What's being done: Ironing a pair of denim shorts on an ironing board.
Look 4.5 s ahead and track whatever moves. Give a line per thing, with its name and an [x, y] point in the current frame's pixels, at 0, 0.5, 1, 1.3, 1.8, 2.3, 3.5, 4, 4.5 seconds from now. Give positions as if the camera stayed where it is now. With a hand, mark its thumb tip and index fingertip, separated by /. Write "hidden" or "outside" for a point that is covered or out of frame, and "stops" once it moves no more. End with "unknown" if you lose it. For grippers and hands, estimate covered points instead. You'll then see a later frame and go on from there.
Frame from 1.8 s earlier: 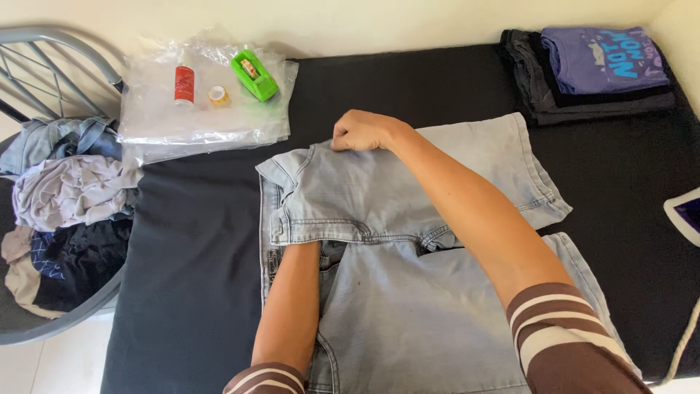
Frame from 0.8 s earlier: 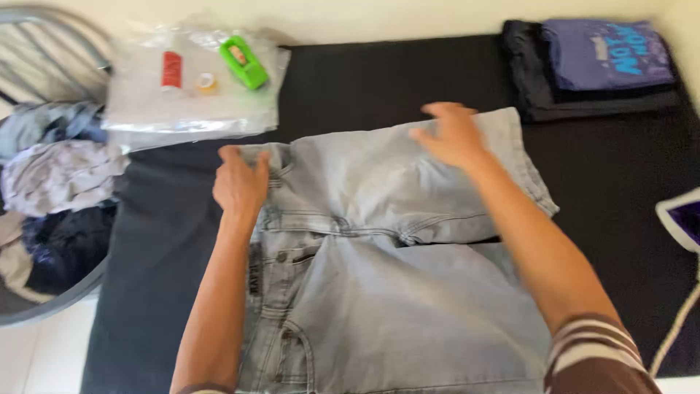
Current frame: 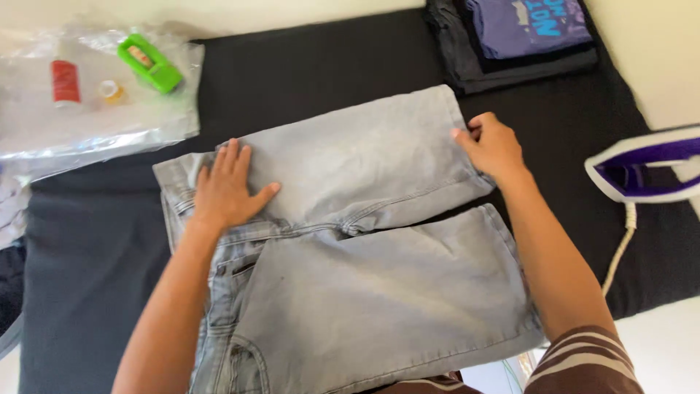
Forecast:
left hand: [276, 184]/[241, 144] [430, 86]/[404, 69] [436, 74]/[418, 69] [340, 101]/[322, 74] [280, 181]/[237, 144] [227, 260]/[198, 235] [220, 271]/[180, 258] [213, 239]/[193, 243] [204, 242]/[186, 244]
right hand: [456, 133]/[481, 130] [455, 183]/[456, 180] [474, 159]/[489, 162] [461, 150]/[478, 135] [410, 121]/[427, 91] [514, 221]/[531, 221] [511, 256]/[536, 264] stops

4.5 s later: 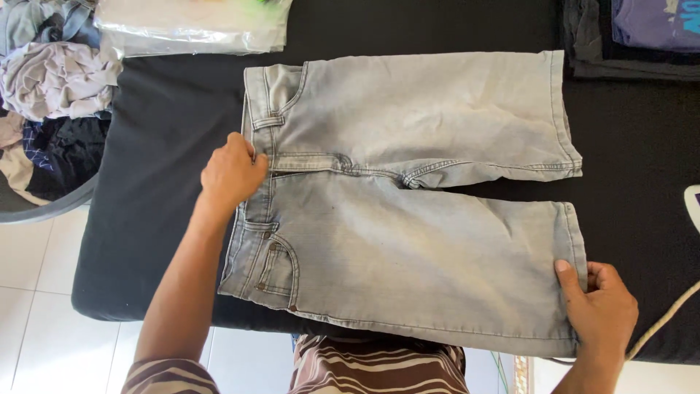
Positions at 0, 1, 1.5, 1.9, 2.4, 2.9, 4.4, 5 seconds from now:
light grey denim shorts: [407, 189] [398, 186] [395, 191] [390, 195] [392, 192] [391, 200] [422, 199] [433, 202]
purple and white iron: [693, 208] [693, 208] [693, 208] [693, 208] [693, 208] [693, 208] hidden [420, 118]
left hand: [259, 152]/[242, 149] [219, 255]/[211, 248] [260, 207]/[229, 209] [242, 195]/[219, 207] [337, 213]/[335, 174] [333, 119]/[315, 75] [306, 153]/[279, 115] [294, 151]/[271, 142]
right hand: [559, 264]/[581, 275] [625, 280]/[624, 280] [553, 205]/[573, 204] [556, 201]/[580, 200] [562, 187]/[558, 180] [508, 119]/[531, 93] unknown

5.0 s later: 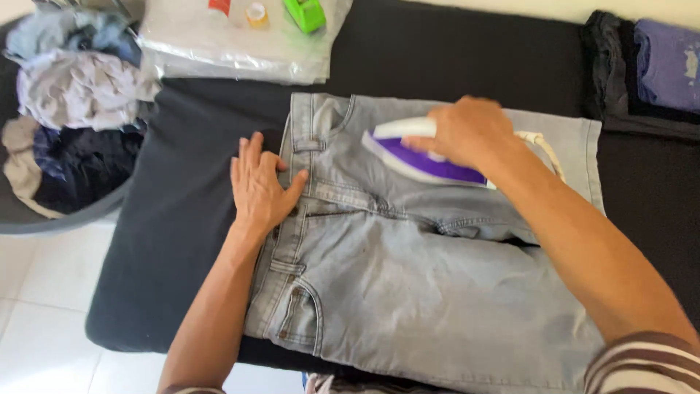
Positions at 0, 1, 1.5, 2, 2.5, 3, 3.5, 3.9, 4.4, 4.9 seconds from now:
light grey denim shorts: [440, 235] [443, 232] [438, 233] [433, 225] [436, 221] stops
purple and white iron: [432, 153] [515, 166] [346, 129] [378, 135] [496, 134] [555, 145] [421, 112] [582, 136] [498, 153] [476, 181]
left hand: [303, 175]/[280, 165] [291, 166]/[281, 168] stops
right hand: [402, 153]/[439, 144] [479, 149]/[521, 151] [324, 121]/[360, 109] [382, 146]/[403, 113] [485, 143]/[517, 112] [536, 138]/[573, 124] [388, 96]/[427, 89] [562, 115]/[605, 117] [469, 151]/[504, 139] [444, 185]/[481, 166]

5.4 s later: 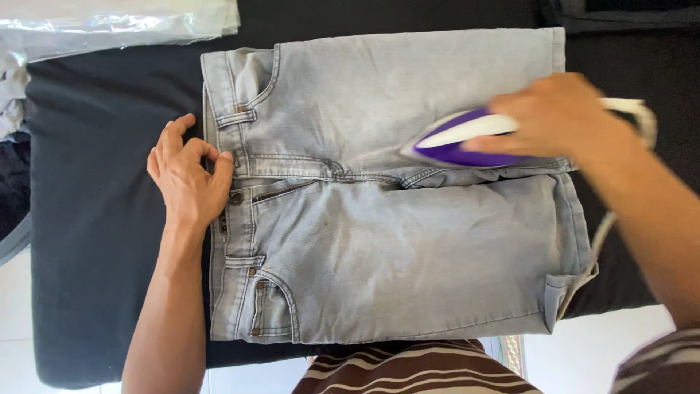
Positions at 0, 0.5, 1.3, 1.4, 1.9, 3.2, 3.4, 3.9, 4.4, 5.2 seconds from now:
purple and white iron: [481, 140] [275, 142] [299, 86] [331, 84] [523, 90] [393, 132] [320, 134] [546, 122] [321, 108] [580, 79]
left hand: [227, 156]/[215, 160] [173, 140]/[177, 142] [242, 165]/[168, 113] [242, 165]/[170, 114] [243, 166]/[179, 123] [233, 162]/[182, 122] [221, 155]/[178, 120] [231, 159]/[179, 126] stops
right hand: [472, 149]/[508, 119] [258, 154]/[293, 119] [266, 78]/[311, 55] [298, 80]/[342, 58] [505, 84]/[544, 73] [378, 139]/[407, 114] [299, 140]/[333, 117] [520, 124]/[553, 103] [308, 112]/[341, 87] [552, 60]/[596, 60]

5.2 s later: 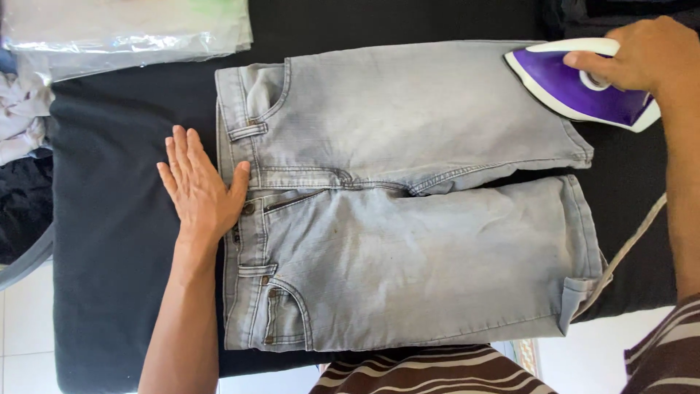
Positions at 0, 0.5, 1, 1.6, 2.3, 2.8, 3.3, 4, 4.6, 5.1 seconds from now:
light grey denim shorts: [409, 199] [409, 200] [403, 194] [399, 187] [392, 183] [387, 179] [372, 167] [370, 176] [363, 193] [372, 187]
purple and white iron: [585, 84] [326, 109] [549, 121] [419, 243] [456, 242] [507, 242] outside outside stops
left hand: [246, 166]/[186, 132] [246, 164]/[187, 130] [243, 163]/[184, 130] [245, 157]/[187, 124] [240, 155]/[184, 125] [241, 151]/[186, 121] [214, 163]/[174, 137] [204, 285]/[186, 297] [208, 270]/[164, 262] [203, 135]/[187, 158]
right hand: [558, 66]/[601, 66] [308, 108]/[348, 83] [520, 115]/[556, 101] [388, 275]/[422, 247] [415, 273]/[437, 252] [465, 261]/[488, 249] [687, 198]/outside [650, 271]/[668, 256] [593, 251]/[612, 241] [550, 112]/[579, 105]

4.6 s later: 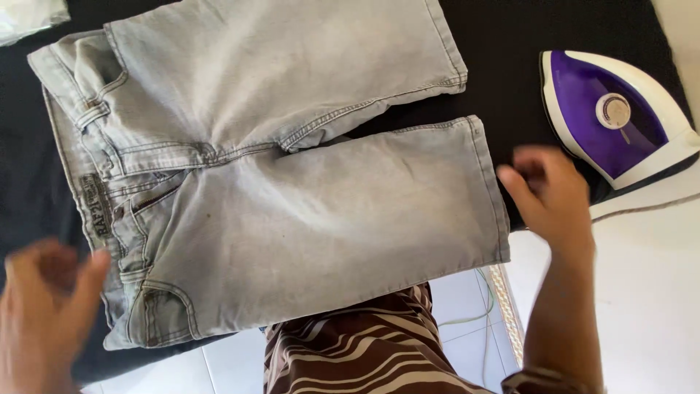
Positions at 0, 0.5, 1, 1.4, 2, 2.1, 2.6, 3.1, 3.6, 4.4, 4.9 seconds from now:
light grey denim shorts: [284, 155] [296, 148] [304, 141] [277, 104] [269, 105] [281, 109] [282, 103] [285, 94] [268, 77] [302, 75] [282, 73]
purple and white iron: [615, 115] [615, 115] [615, 115] [615, 115] [615, 115] [615, 115] [615, 115] [615, 115] [615, 115] [615, 115] [301, 105]
left hand: [118, 262]/[65, 262] [79, 117]/[75, 148] [67, 75]/[45, 69] [69, 87]/outside [255, 169]/[221, 114] [281, 116]/[274, 87] [304, 124]/[305, 117] [312, 81]/[308, 75] [326, 90]/[327, 57] [108, 126]/[67, 121] [102, 131]/[78, 136]
right hand: [503, 173]/[521, 160] [455, 38]/[485, 27] outside [432, 68]/[451, 53] [449, 121]/[457, 110] [452, 122]/[456, 119] [451, 162]/[457, 144] [477, 107]/[481, 94] [453, 107]/[476, 73] unknown

